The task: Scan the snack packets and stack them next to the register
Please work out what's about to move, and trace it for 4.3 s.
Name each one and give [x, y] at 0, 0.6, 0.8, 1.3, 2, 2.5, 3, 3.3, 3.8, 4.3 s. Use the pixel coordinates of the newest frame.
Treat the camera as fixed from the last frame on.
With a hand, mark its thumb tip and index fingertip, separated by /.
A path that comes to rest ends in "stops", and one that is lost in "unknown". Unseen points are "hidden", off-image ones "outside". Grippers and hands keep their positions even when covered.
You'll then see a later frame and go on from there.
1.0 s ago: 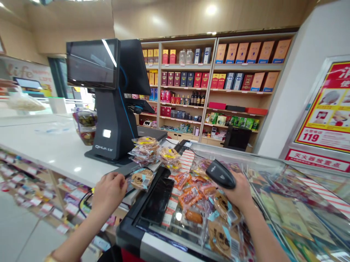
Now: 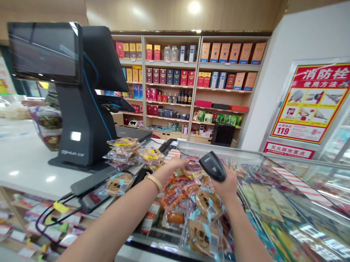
black handheld barcode scanner: [213, 166] [201, 173] [203, 171] [205, 171] [211, 167] [210, 167] [205, 172] [205, 170] [208, 170] [210, 168]
purple-label clear snack packet: [191, 163] [173, 156] [166, 158] [118, 181] [114, 184] [114, 184] [114, 184] [114, 184] hidden hidden
purple-label clear snack packet: hidden hidden hidden [186, 165] [188, 166] [185, 158] [175, 157] [131, 163] [116, 178] [111, 183]
left hand: [189, 160]/[184, 163] [170, 153]/[167, 158] [161, 157]/[157, 161] [105, 179]/[104, 179] [179, 163]/[174, 171] [174, 153]/[173, 157] [165, 149]/[163, 153] [124, 154]/[120, 158] [110, 167]/[110, 164] [180, 164]/[175, 172]
right hand: [212, 173]/[214, 169] [201, 181]/[201, 175] [202, 180]/[203, 175] [203, 179]/[204, 172] [210, 174]/[211, 170] [209, 174]/[210, 170] [203, 180]/[204, 174] [203, 179]/[206, 175] [207, 177]/[209, 170] [209, 175]/[210, 171]

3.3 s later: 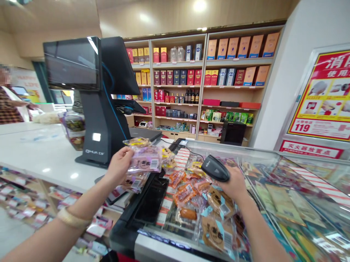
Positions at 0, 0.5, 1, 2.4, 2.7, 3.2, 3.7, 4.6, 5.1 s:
purple-label clear snack packet: [145, 160] [133, 174] [130, 177] [130, 177] hidden hidden hidden hidden hidden
yellow-label clear snack packet: [195, 164] [195, 164] [199, 168] [139, 160] [130, 171] [129, 172] [129, 172] hidden hidden
yellow-label clear snack packet: hidden hidden hidden hidden [196, 169] [199, 170] [199, 165] [160, 159] [132, 168]
left hand: [138, 152]/[135, 155] [127, 163]/[126, 161] [190, 162]/[186, 170] [132, 158]/[126, 161] [121, 167]/[118, 168] [188, 168]/[186, 174] [191, 159]/[190, 163] [149, 159]/[143, 162] [120, 165]/[116, 165]
right hand: [214, 177]/[216, 173] [218, 175]/[220, 168] [220, 173]/[221, 168] [214, 178]/[211, 172] [214, 178]/[214, 172] [220, 173]/[220, 169] stops

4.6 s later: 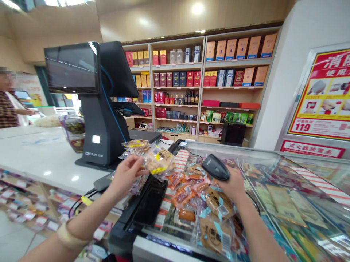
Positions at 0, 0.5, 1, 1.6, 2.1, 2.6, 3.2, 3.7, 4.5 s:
black handheld barcode scanner: [216, 167] [218, 168] [219, 166] [216, 167] [213, 170] [214, 170] [217, 167] [217, 166] [233, 206]
yellow-label clear snack packet: [159, 161] [131, 170] [130, 171] [130, 171] [130, 171] hidden hidden hidden hidden
blue-label clear snack packet: [195, 172] [195, 172] [195, 172] [198, 165] [189, 153] [165, 159] [131, 167] [129, 164] [129, 164]
blue-label clear snack packet: [219, 203] [219, 203] [219, 203] [219, 203] [219, 203] [219, 203] [219, 203] [219, 203] [185, 182]
left hand: [147, 160]/[142, 164] [119, 167]/[115, 167] [182, 171]/[182, 174] [193, 160]/[190, 164] [185, 150]/[179, 154] unknown
right hand: [216, 175]/[217, 174] [218, 176]/[217, 168] [220, 174]/[219, 168] [217, 174]/[218, 171] [213, 177]/[213, 171] [214, 177]/[215, 172] [217, 175]/[219, 173] [219, 174]/[219, 173] [237, 218]/[237, 213]

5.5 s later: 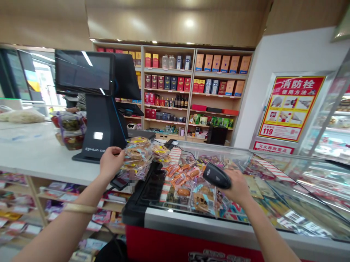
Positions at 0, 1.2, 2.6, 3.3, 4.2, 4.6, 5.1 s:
black handheld barcode scanner: [217, 176] [225, 195] [226, 186] [234, 191] [227, 191] [225, 190] [241, 187]
blue-label clear snack packet: [203, 199] [190, 180] [141, 148] [136, 153] [136, 153] hidden hidden
purple-label clear snack packet: hidden hidden [202, 191] [201, 183] [173, 155] [138, 146] [136, 145]
right hand: [219, 183]/[219, 178] [232, 200]/[227, 195] [230, 190]/[227, 186] [239, 196]/[237, 194] [231, 196]/[229, 192] [230, 194]/[227, 190] [244, 192]/[243, 190]

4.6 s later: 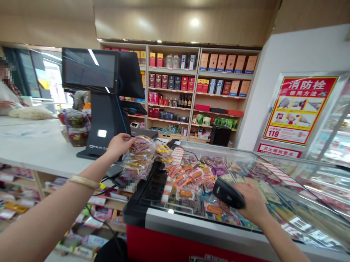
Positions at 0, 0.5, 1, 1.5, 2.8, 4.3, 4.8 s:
black handheld barcode scanner: [229, 194] [246, 191] [258, 202] [253, 203] [235, 194] [218, 166] [218, 169]
purple-label clear snack packet: hidden [225, 201] [229, 200] [219, 186] hidden [133, 142] [133, 142]
left hand: [136, 140]/[131, 140] [178, 165]/[179, 159] [227, 205]/[217, 190] [213, 184]/[211, 183] unknown
right hand: [234, 198]/[231, 194] [249, 197]/[248, 195] [264, 208]/[261, 206] [261, 210]/[255, 206] [241, 196]/[237, 193] [219, 171]/[220, 170] [218, 173]/[219, 172]

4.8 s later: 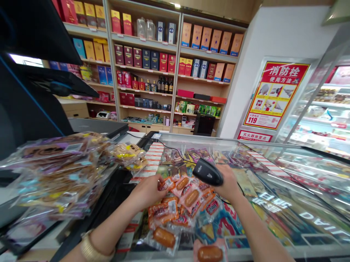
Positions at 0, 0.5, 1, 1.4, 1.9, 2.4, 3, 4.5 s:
black handheld barcode scanner: [208, 172] [203, 181] [200, 182] [202, 180] stops
orange sausage snack packet: [166, 184] [168, 176] [166, 175] [148, 181] [125, 189] stops
orange sausage snack packet: hidden hidden hidden [170, 181] [172, 181] [168, 170] [161, 170] [126, 201]
orange sausage snack packet: [182, 183] [182, 183] [182, 183] [182, 183] [182, 183] [182, 183] [182, 183] [173, 180]
left hand: [167, 190]/[163, 187] [171, 177]/[170, 168] [167, 174]/[168, 167] [136, 178]/[141, 181] [167, 188]/[172, 180] [163, 177]/[173, 167] [158, 175]/[166, 166] [169, 176]/[174, 175]
right hand: [209, 178]/[209, 176] [204, 185]/[203, 182] [202, 188]/[201, 182] [205, 185]/[204, 182] [203, 184]/[205, 183] [205, 185]/[205, 182] [203, 185]/[205, 183] [201, 185]/[205, 180]

